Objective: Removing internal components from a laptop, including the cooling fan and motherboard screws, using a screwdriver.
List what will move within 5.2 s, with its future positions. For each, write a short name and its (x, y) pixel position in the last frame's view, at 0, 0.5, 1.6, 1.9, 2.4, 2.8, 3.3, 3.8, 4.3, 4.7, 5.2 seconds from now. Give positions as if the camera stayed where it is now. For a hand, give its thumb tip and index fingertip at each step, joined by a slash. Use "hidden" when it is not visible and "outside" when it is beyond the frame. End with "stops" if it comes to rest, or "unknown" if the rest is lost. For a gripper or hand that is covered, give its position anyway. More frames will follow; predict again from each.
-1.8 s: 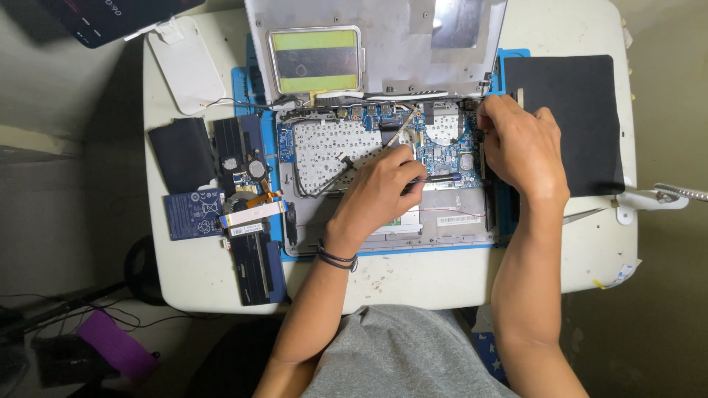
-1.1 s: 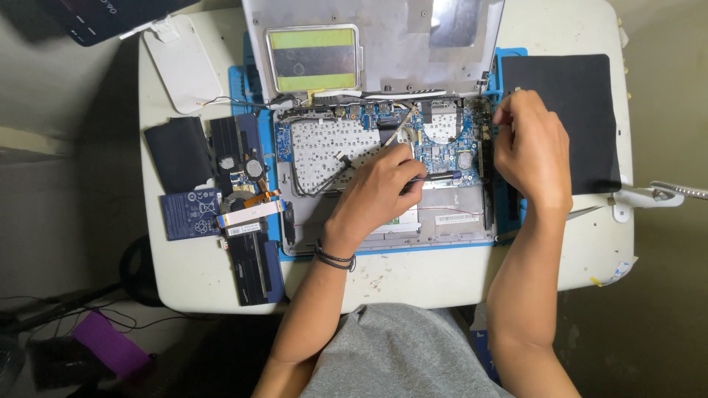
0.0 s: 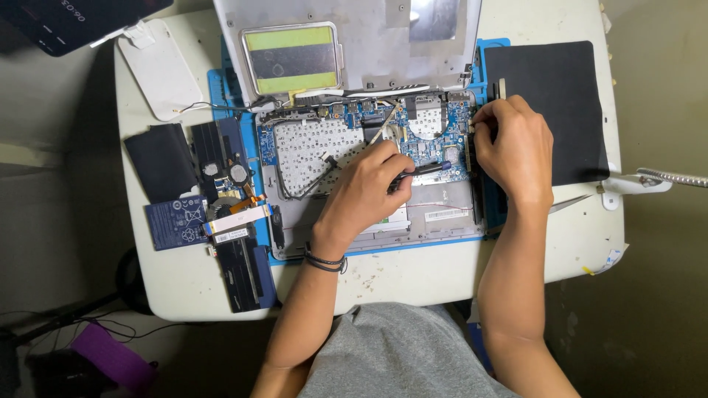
black screwdriver with blue cap: (425, 169) (424, 171) (429, 153) (411, 143) (454, 107) (480, 104) (482, 105) (466, 110) (470, 109) (472, 111) (466, 114)
white ribbon cable with blue ends: (237, 220) (237, 220) (237, 220) (237, 220) (237, 220) (237, 220) (237, 220) (268, 208) (286, 210) hidden hidden
small wireless card with white label: hidden hidden hidden hidden (380, 131) (413, 106) (409, 112) (396, 118) (406, 113) (411, 117) (402, 121)
left hand: (408, 172)/(407, 173) (407, 173)/(405, 174) (410, 162)/(417, 154) (392, 152)/(394, 144) (353, 127)/(363, 119) (365, 134)/(357, 110) (365, 140)/(360, 135) (347, 135)/(341, 129) (373, 148)/(368, 150) (323, 177)/(320, 172) (319, 194)/(320, 199)
right hand: (486, 128)/(479, 126) (485, 127)/(479, 125) (463, 115)/(444, 118) (418, 139)/(412, 136) (483, 94)/(474, 102) (535, 86)/(519, 98) (536, 91)/(517, 99) (516, 100)/(503, 102) (532, 103)/(514, 103) (531, 102)/(511, 107) (527, 105)/(505, 110)

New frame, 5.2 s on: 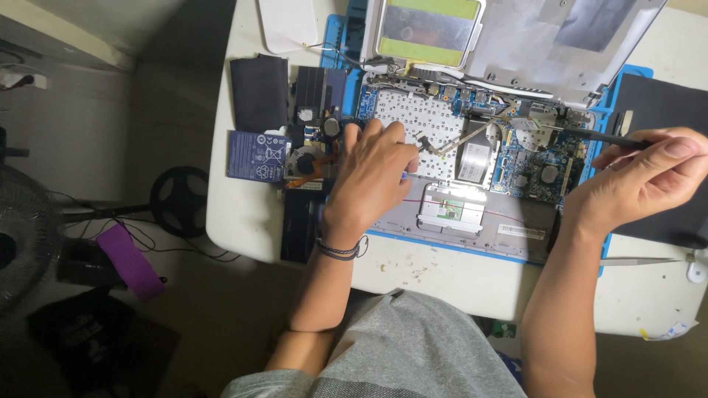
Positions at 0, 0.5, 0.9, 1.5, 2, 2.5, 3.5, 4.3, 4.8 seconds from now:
black screwdriver with blue cap: (603, 137) (602, 138) (594, 138) (583, 136) (582, 130) (573, 135) (610, 143) (625, 149) (606, 146)
white ribbon cable with blue ends: hidden hidden (384, 166) (309, 189) hidden hidden (317, 160) stops
small wireless card with white label: (523, 125) (521, 127) (516, 127) (507, 128) (510, 124) (500, 130) (532, 125) (543, 128) (529, 124)
left hand: (402, 173)/(405, 178) (405, 163)/(408, 177) (372, 138)/(380, 144) (296, 134)/(301, 135) (308, 137)/(299, 121) (312, 137)/(306, 122) (446, 120)/(445, 100) (484, 150)/(478, 129) (480, 149)/(476, 151)
right hand: (693, 147)/(650, 145) (692, 147)/(648, 144) (678, 143)/(633, 148) (639, 139)/(603, 151) (630, 140)/(604, 164) (631, 137)/(599, 145) (705, 158)/(662, 151) (700, 169)/(664, 155) (670, 165)/(644, 154)

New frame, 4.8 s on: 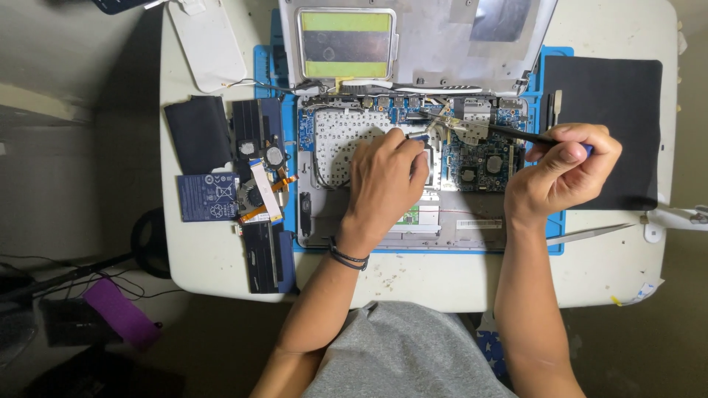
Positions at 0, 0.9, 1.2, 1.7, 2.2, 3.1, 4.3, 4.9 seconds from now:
black screwdriver with blue cap: (527, 136) (517, 132) (501, 135) (474, 129) (449, 147) (439, 161) (449, 147) (459, 141)
small wireless card with white label: (455, 125) (440, 125) (431, 133) hidden hidden (387, 154) (401, 134) (391, 129)
left hand: (420, 153)/(418, 155) (402, 138)/(400, 138) (368, 124)/(365, 110) (369, 126)/(377, 120) (392, 158)/(397, 149) (402, 164)/(392, 140) (414, 152)/(377, 84) (380, 146)/(356, 89)
right hand: (582, 147)/(563, 137) (577, 136)/(556, 132) (566, 130)/(543, 132) (516, 116)/(508, 125) (468, 142)/(476, 137) (453, 162)/(452, 160) (476, 146)/(466, 150) (483, 138)/(476, 145)

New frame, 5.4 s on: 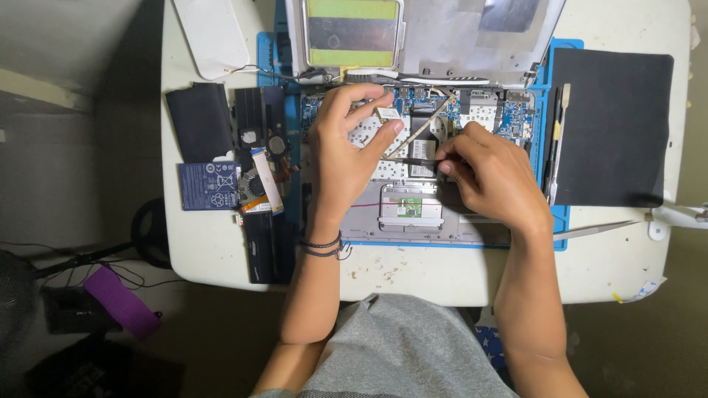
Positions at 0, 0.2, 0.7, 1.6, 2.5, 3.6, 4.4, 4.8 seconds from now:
black screwdriver with blue cap: (427, 163) (426, 159) (417, 157) hidden hidden (435, 144) (408, 151) (409, 146)
small wireless card with white label: (388, 113) (385, 112) (388, 117) (398, 135) hidden hidden (270, 196) (270, 196)
left hand: (401, 122)/(383, 90) (398, 120)/(379, 91) (398, 125)/(383, 98) (409, 143)/(400, 102) (408, 146)/(402, 126) (418, 148)/(420, 138) (377, 140)/(382, 133) (363, 139)/(379, 129)
right hand: (441, 160)/(444, 161) (442, 157)/(444, 155) (432, 154)/(434, 152) (415, 146)/(408, 122) (384, 148)/(380, 114) (261, 197)/(271, 196) (407, 160)/(400, 146) (417, 147)/(414, 141)

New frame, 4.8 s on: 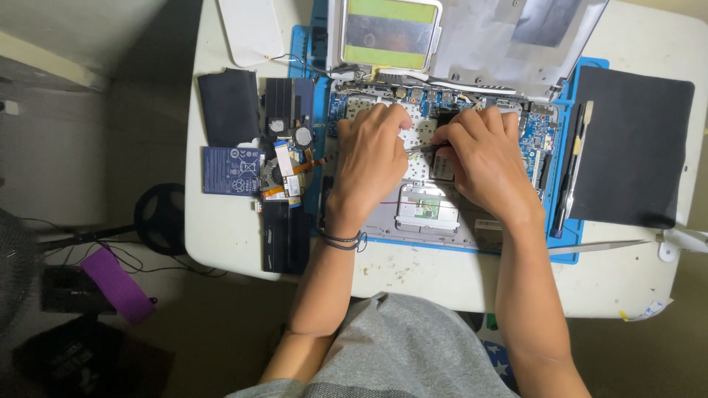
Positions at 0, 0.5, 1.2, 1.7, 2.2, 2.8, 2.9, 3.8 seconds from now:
black screwdriver with blue cap: (433, 147) (471, 132) (519, 104) (412, 104) (388, 110) (380, 114) (377, 115) (360, 99)
left hand: (391, 135)/(407, 127) (413, 134)/(421, 131) (406, 132)/(401, 104) (417, 139)/(404, 123) (420, 140)/(404, 120) (430, 150)/(410, 126) (428, 152)/(414, 129) (413, 140)/(403, 123)
right hand: (442, 148)/(440, 142) (475, 132)/(479, 127) (557, 90)/(563, 95) (421, 92)/(429, 87) (387, 107)/(401, 94) (376, 114)/(389, 100) (373, 115)/(385, 101) (357, 95)/(347, 91)

